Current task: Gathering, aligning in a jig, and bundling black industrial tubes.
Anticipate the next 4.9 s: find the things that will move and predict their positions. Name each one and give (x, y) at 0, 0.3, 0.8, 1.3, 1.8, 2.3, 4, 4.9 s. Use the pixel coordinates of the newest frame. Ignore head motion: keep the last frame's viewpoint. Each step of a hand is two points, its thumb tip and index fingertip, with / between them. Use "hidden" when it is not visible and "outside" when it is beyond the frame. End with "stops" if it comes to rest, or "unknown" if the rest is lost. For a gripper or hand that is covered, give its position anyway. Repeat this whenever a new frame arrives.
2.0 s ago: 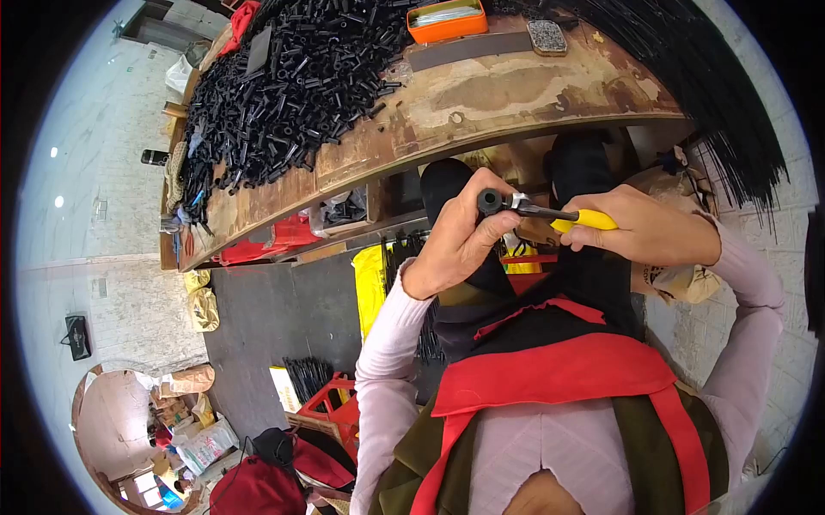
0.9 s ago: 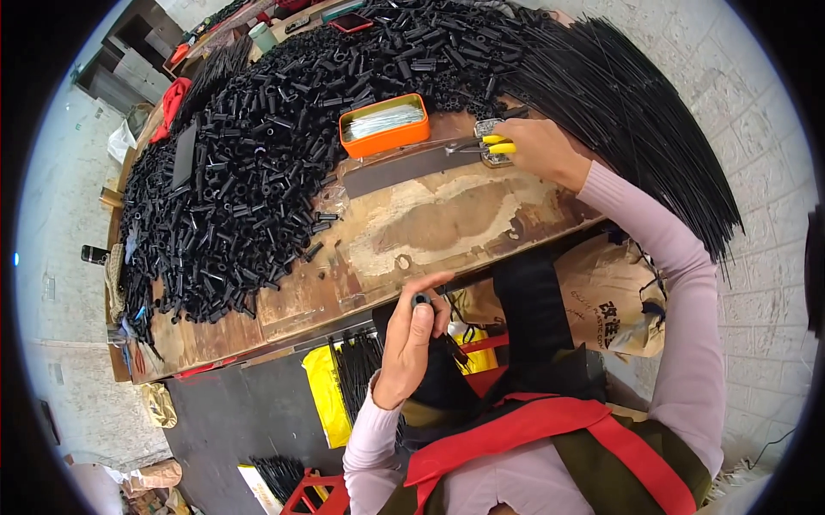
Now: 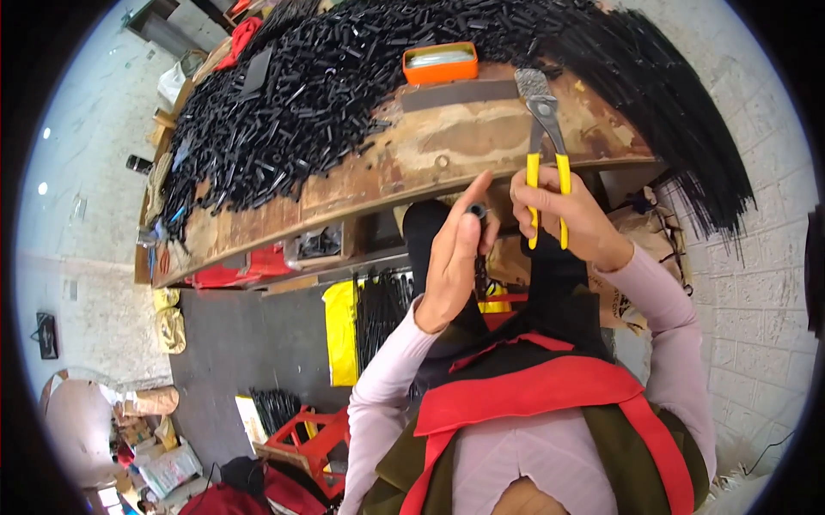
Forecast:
yellow-handled pincers: (548, 161) (548, 207) (553, 218) (550, 215) (549, 209) (545, 201) (546, 249) (556, 145)
black rib bundle with plastic tube hub: (478, 219) (481, 229) (486, 249) (483, 245) (483, 241) (486, 239) (476, 234) (401, 322)
right hand: (521, 189)/(516, 191) (509, 236)/(502, 235) (510, 248)/(504, 242) (507, 244)/(501, 239) (505, 239)/(502, 235) (506, 238)/(503, 234) (553, 270)/(542, 266) (568, 151)/(563, 129)

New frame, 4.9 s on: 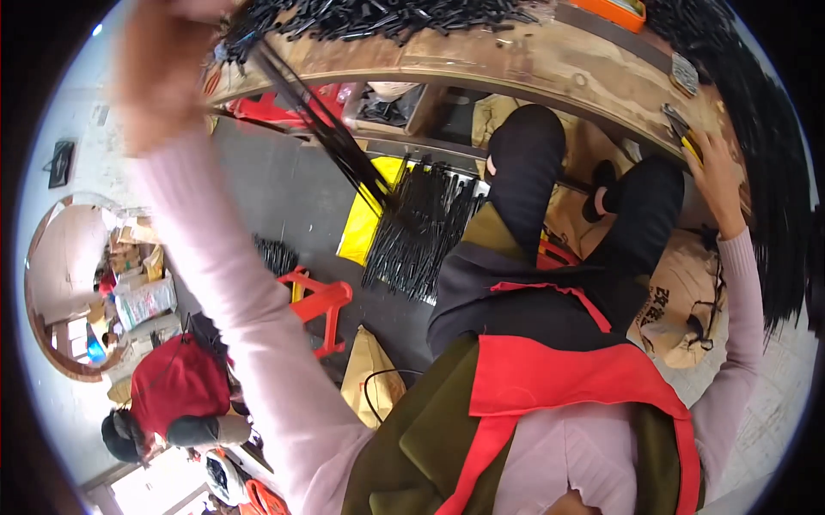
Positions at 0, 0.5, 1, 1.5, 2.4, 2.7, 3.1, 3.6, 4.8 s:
yellow-handled pincers: (687, 138) (687, 128) (706, 151) stops
black rib bundle with plastic tube hub: (455, 214) (424, 226) (428, 224) (433, 233) hidden hidden hidden hidden hidden
bunch of thin black rods: hidden hidden hidden (782, 172) hidden hidden hidden hidden outside
right hand: (694, 150)/(698, 129) (682, 162)/(680, 151) (766, 157)/(787, 148) (775, 158)/(777, 159) unknown

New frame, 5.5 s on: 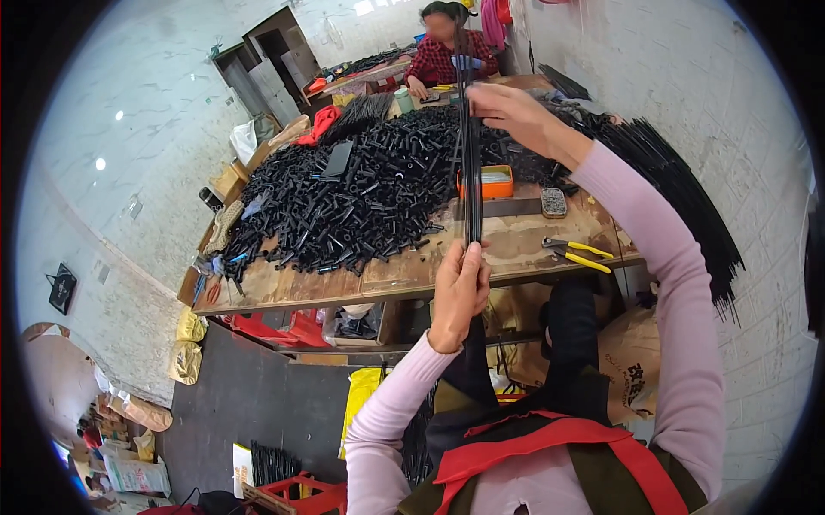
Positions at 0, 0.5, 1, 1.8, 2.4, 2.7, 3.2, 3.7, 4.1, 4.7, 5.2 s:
bunch of thin black rods: (472, 200) (468, 196) (446, 194) (497, 186) (536, 226) (530, 234) (528, 253) (511, 233) (502, 252) (498, 226) (500, 216)
left hand: (472, 244)/(487, 245) (466, 243)/(483, 257) (467, 232)/(475, 222) (496, 239)/(509, 237) (534, 250)/(556, 256) (520, 242)/(544, 247) (516, 244)/(543, 248) (490, 232)/(524, 234) (472, 204)/(497, 210) (489, 232)/(491, 216) (500, 252)/(502, 233)
right hand: (483, 92)/(474, 95) (480, 143)/(497, 157) (483, 155)/(483, 165) (521, 112)/(525, 112) (524, 124)/(505, 132) (520, 150)/(501, 155) (517, 182)/(493, 191) (505, 203)/(488, 199) (503, 313)/(493, 309) (493, 283)/(486, 278) (514, 218)/(520, 223)

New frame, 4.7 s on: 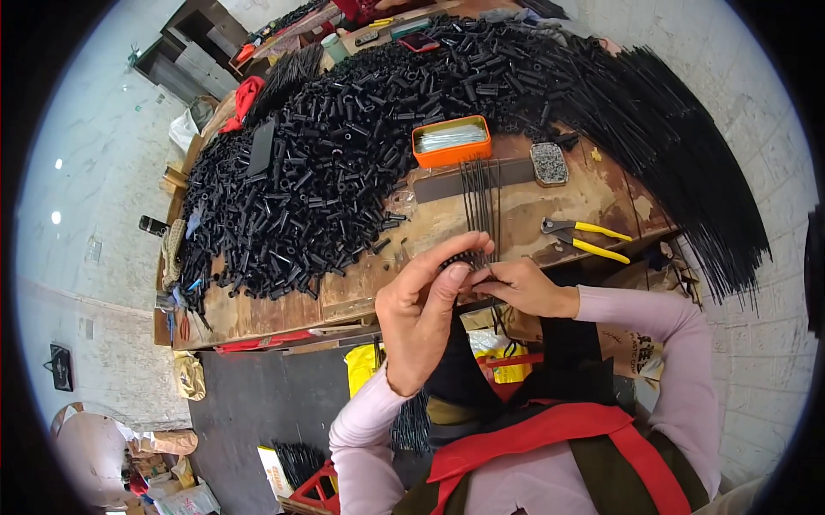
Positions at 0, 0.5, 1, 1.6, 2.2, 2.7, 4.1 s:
bunch of thin black rods: (481, 225) (484, 224) (467, 210) (474, 254) (475, 261) (472, 262) (476, 225)
thin silver wire: hidden hidden hidden (484, 182) (467, 214) (449, 216) (458, 269)
left hand: (470, 269)/(470, 236) (489, 285)/(490, 254) (496, 283)/(501, 255) (479, 234)/(472, 202) (465, 226)/(469, 204) (460, 228)/(465, 206) (499, 294)/(499, 238)
right hand: (480, 290)/(471, 281) (499, 190)/(506, 192) (451, 130)/(455, 130) (537, 209)/(505, 182) (538, 247)/(484, 211) (552, 216)/(519, 196) (506, 164)/(497, 157)

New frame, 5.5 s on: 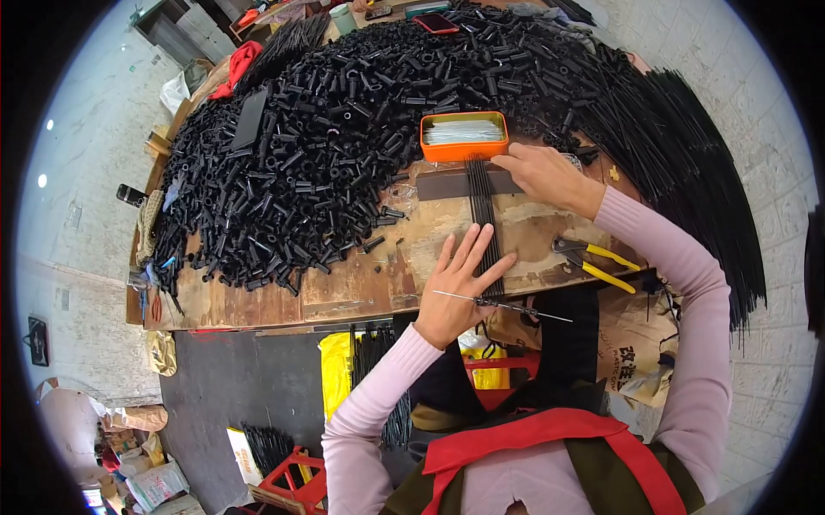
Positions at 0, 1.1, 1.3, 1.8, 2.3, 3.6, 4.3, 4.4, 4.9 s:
thin silver wire: (503, 306) (503, 304) (505, 309) (520, 304) (551, 273) (553, 208) (461, 279) (475, 296) (492, 292)
right hand: (517, 172)/(500, 162) (503, 164)/(495, 159) (495, 161)/(487, 155) (498, 154)/(488, 148) (477, 163)/(487, 169) (488, 128)/(506, 136) (516, 162)/(518, 160) (514, 163)/(515, 161) (507, 160)/(505, 155)

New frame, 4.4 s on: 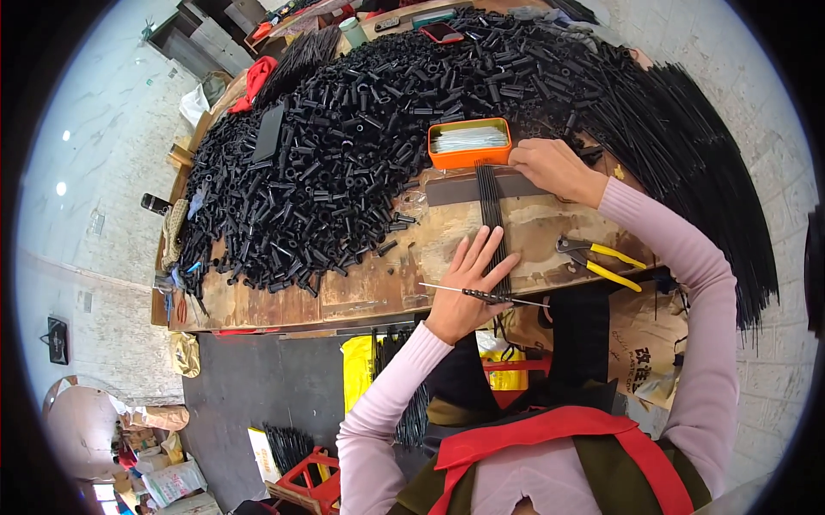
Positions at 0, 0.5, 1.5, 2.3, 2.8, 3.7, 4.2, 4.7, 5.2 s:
bunch of thin black rods: (492, 225) (493, 226) (497, 226) (492, 282) (492, 283) (492, 285) (490, 287) stops
thin silver wire: (485, 295) (500, 291) (518, 293) (471, 423) (474, 428) (487, 423) (483, 426) stops
thin silver wire: hidden hidden hidden (492, 167) (491, 166) (484, 169) (474, 173) stops
left hand: (505, 306)/(518, 255) (507, 305)/(519, 254) (512, 306)/(529, 255) (476, 296)/(517, 265) (475, 296)/(518, 266) (475, 298)/(518, 266) (475, 296)/(516, 267) (474, 296)/(515, 266) (488, 295)/(514, 267)
right hand: (520, 166)/(521, 164) (512, 164)/(510, 159) (477, 129)/(478, 130) (530, 174)/(509, 166) (525, 175)/(504, 166) (514, 170)/(508, 167) stops

